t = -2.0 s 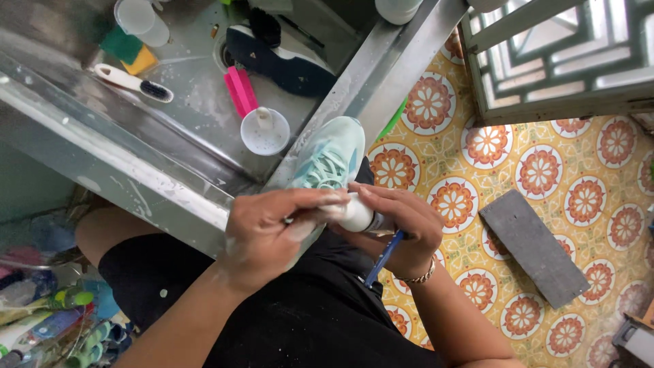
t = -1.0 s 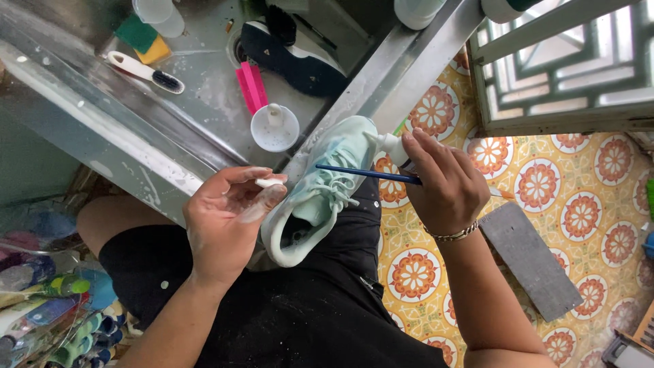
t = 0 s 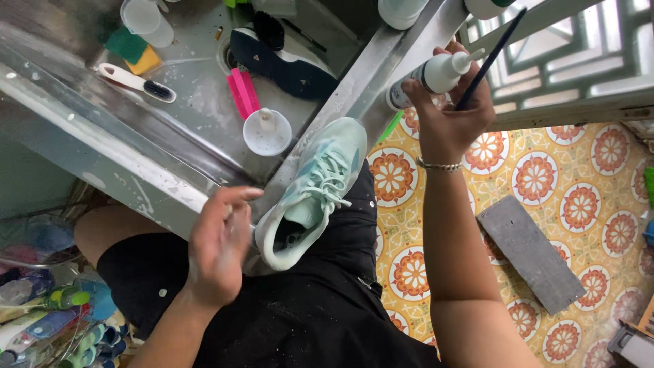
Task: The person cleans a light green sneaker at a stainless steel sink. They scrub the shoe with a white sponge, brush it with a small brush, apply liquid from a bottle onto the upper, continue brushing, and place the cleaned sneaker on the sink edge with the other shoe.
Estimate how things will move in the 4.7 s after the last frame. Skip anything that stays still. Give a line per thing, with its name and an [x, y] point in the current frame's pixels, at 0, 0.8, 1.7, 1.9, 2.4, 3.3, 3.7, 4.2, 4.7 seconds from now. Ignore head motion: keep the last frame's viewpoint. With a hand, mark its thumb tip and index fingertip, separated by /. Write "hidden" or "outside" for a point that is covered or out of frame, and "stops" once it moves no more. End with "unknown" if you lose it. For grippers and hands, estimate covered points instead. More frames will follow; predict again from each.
light green sneaker: [313, 191] [318, 188] [311, 191] [309, 190] [312, 196] [314, 204] stops
blue-handled paintbrush: [480, 74] [530, 209] [454, 216] [453, 233] [451, 217] [432, 238] [433, 242] [453, 230] [442, 228]
small white bottle cap: hidden [249, 208] [237, 210] [235, 212] [235, 216] [239, 234] [240, 236] [240, 238] [246, 243]
left hand: [246, 225]/[252, 194] [303, 248]/[289, 201] [295, 242]/[284, 208] [294, 242]/[286, 213] [296, 245]/[280, 206] [300, 253]/[280, 215] [298, 248]/[282, 217] stops
right hand: [409, 83]/[457, 48] [564, 212]/[500, 186] [418, 187]/[433, 194] [409, 204]/[424, 212] [410, 196]/[426, 202] [385, 188]/[402, 197] stops

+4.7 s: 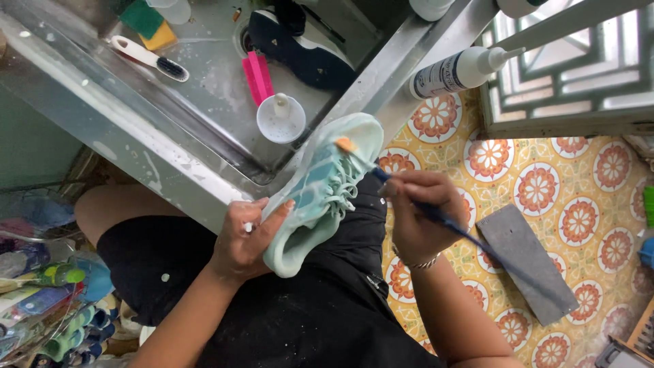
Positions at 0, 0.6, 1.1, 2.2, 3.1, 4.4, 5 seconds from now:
light green sneaker: [322, 191] [311, 184] [313, 186] [315, 191] [309, 178] [292, 162] [269, 153]
blue-handled paintbrush: [450, 224] [449, 229] [428, 269] [429, 291] [425, 273] [393, 185] [471, 203]
small white bottle cap: [248, 227] [256, 238] [258, 245] [252, 240] hidden hidden hidden
left hand: [296, 236]/[288, 204] [279, 220]/[290, 221] [284, 224]/[296, 226] [275, 234]/[267, 240] [291, 241]/[258, 219] [283, 224]/[249, 196] [267, 195]/[229, 172]
right hand: [398, 179]/[415, 190] [405, 190]/[427, 198] [371, 211]/[389, 226] [360, 263]/[382, 276] [369, 248]/[391, 253] [354, 147]/[369, 158] [473, 168]/[483, 156]

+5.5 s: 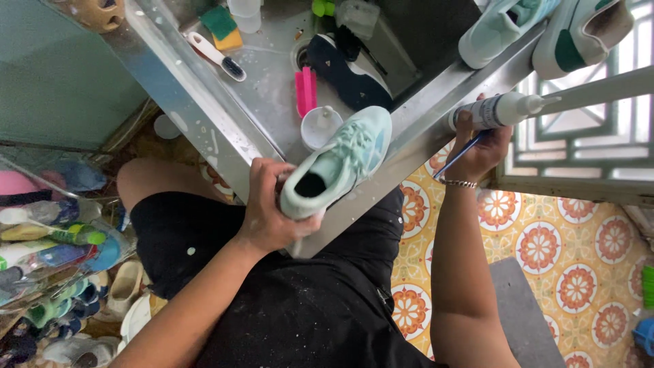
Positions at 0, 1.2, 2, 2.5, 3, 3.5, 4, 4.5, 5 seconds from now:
light green sneaker: [337, 160] [330, 170] stops
white squeeze bottle: [495, 111] [429, 138] [483, 116] [489, 115] stops
blue-handled paintbrush: [468, 148] [486, 144] [465, 154] [525, 222] [469, 195] [448, 196] [442, 191] [441, 190] [438, 187]
left hand: [319, 208]/[287, 168] [309, 218]/[289, 186] stops
right hand: [465, 113]/[500, 102] [439, 152]/[451, 123] [453, 119]/[482, 106] [538, 198]/[562, 172] [428, 163]/[444, 164] [407, 156]/[419, 163] [402, 152]/[414, 159] [402, 149]/[415, 159] [399, 150]/[411, 154]

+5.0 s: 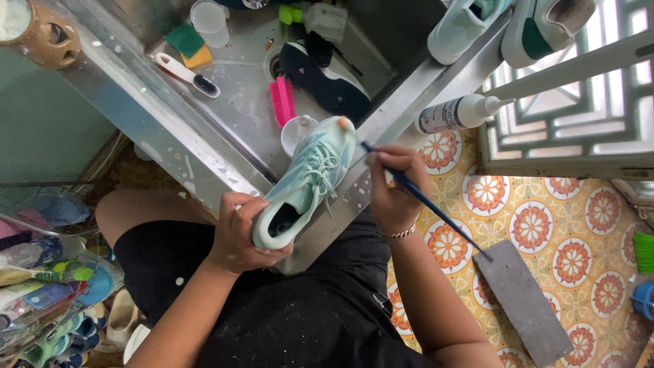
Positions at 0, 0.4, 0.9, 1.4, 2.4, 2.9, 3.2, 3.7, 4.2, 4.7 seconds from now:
light green sneaker: [307, 182] [306, 181] [306, 181] [305, 181] [306, 180] [302, 173] [305, 177] [306, 179] [304, 178] [296, 172]
blue-handled paintbrush: [415, 190] [410, 191] [412, 195] [406, 195] [419, 177] [447, 189] [420, 216] [430, 223] [389, 217] [414, 208]
left hand: [294, 234]/[269, 205] [294, 233]/[269, 204] [293, 234]/[268, 205] [293, 233]/[267, 204] [294, 233]/[268, 203] [288, 221]/[255, 183] [291, 220]/[261, 186] [292, 223]/[263, 187] [292, 223]/[264, 187] [286, 210]/[255, 176]
right hand: [373, 156]/[384, 160] [372, 155]/[382, 161] [371, 157]/[382, 164] [364, 158]/[376, 164] [369, 151]/[378, 154] [409, 163]/[420, 169] [372, 199]/[388, 202] [375, 192]/[391, 197] [339, 191]/[354, 197] [370, 178]/[385, 186]

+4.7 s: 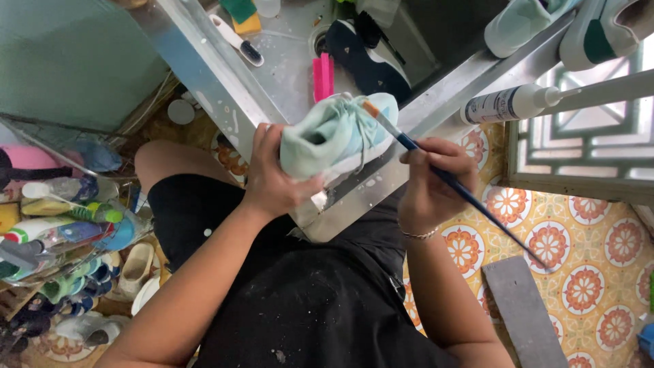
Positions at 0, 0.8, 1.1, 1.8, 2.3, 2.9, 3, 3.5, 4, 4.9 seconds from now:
light green sneaker: [337, 138] [339, 132] [338, 132] [331, 135] [330, 69] outside outside outside outside outside
white squeeze bottle: [509, 104] [509, 104] [509, 104] [509, 104] [509, 104] [513, 112] [511, 112] [514, 120] [516, 119] [516, 179]
blue-handled paintbrush: [456, 185] [436, 190] [434, 196] [427, 206] [523, 237] [470, 160] [471, 155] [475, 151] [475, 149] [475, 209]
left hand: [321, 176]/[297, 136] [328, 169]/[292, 129] [329, 171]/[292, 131] [320, 167]/[304, 138] [330, 97]/[321, 74] [478, 3]/outside [479, 11]/outside [485, 24]/outside [476, 19]/outside [477, 98]/[498, 51]
right hand: [415, 150]/[429, 159] [390, 159]/[403, 165] [385, 164]/[398, 170] [387, 174]/[402, 178] [518, 204]/[527, 200] [451, 132]/[495, 120] [452, 126]/[495, 118] [460, 121]/[492, 117] [463, 119]/[494, 112] [468, 176]/[492, 171]

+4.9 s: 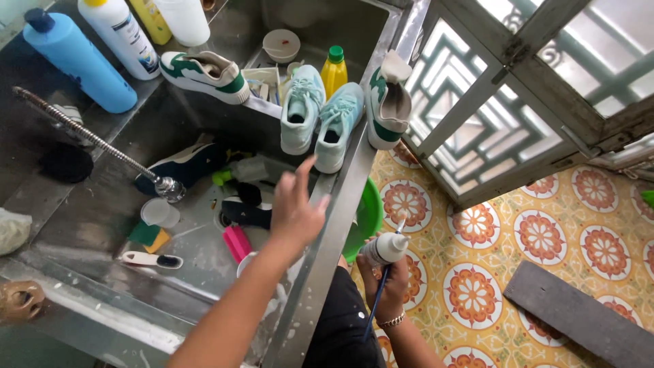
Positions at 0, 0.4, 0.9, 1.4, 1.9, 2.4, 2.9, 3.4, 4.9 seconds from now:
light green sneaker: [339, 126] [334, 128] [292, 283] [275, 324] [269, 327] [268, 329] [265, 331] [263, 340] [265, 341]
white squeeze bottle: [383, 249] [403, 258] [400, 256] [366, 279] [341, 293] [340, 296] [340, 295] [358, 285] [339, 292]
blue-handled paintbrush: [382, 281] [401, 288] [410, 286] [391, 296] [386, 295] [387, 293] [386, 292] [388, 303] [389, 286]
small white bottle cap: hidden hidden [243, 347] outside outside outside outside hidden hidden
left hand: [323, 197]/[310, 162] [335, 169]/[326, 149] [275, 358]/[267, 347] outside outside outside outside outside outside
right hand: [360, 257]/[376, 240] [379, 265]/[395, 246] [384, 267]/[395, 254] [358, 288]/[370, 264] [356, 297]/[356, 275] [358, 297]/[357, 275] [358, 297]/[356, 274] [354, 297]/[366, 277] [356, 289]/[358, 272]

